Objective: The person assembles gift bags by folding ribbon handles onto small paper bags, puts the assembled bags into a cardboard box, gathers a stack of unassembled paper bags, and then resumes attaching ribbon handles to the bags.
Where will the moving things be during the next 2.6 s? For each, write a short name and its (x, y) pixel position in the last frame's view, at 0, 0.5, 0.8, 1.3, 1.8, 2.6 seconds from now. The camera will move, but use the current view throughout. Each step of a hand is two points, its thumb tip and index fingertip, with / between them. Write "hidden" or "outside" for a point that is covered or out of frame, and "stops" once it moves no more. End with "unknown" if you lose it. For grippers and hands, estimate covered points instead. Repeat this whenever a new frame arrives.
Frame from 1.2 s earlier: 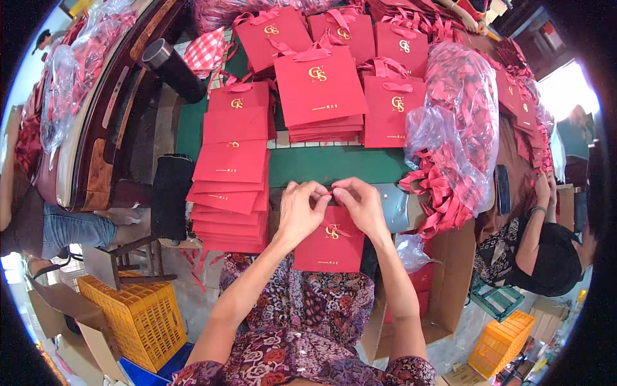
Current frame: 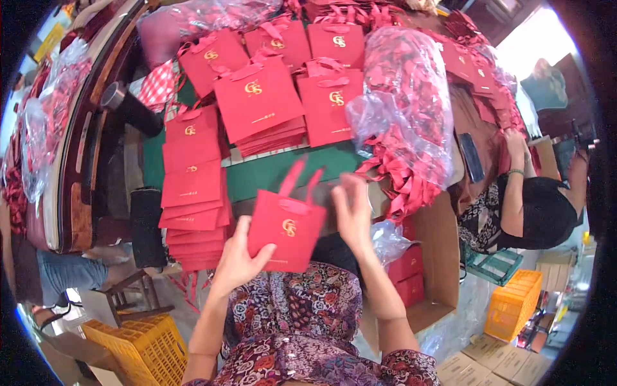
small red paper gift bag with gold logo and ribbon handle: (286, 232) (271, 209) (285, 223) (296, 235) (289, 239) (291, 244)
red ribbon handle: hidden hidden hidden (365, 211) (310, 225) hidden
left hand: (274, 246)/(259, 221) (270, 242)/(276, 213) (312, 256)/(310, 231) (296, 226)/(291, 198) (290, 226)/(286, 204) (297, 224)/(292, 215)
right hand: (333, 191)/(338, 179) (356, 202)/(358, 198) (388, 196)/(391, 193) (325, 222)/(327, 217) (302, 220)/(304, 217) (306, 217)/(305, 211)

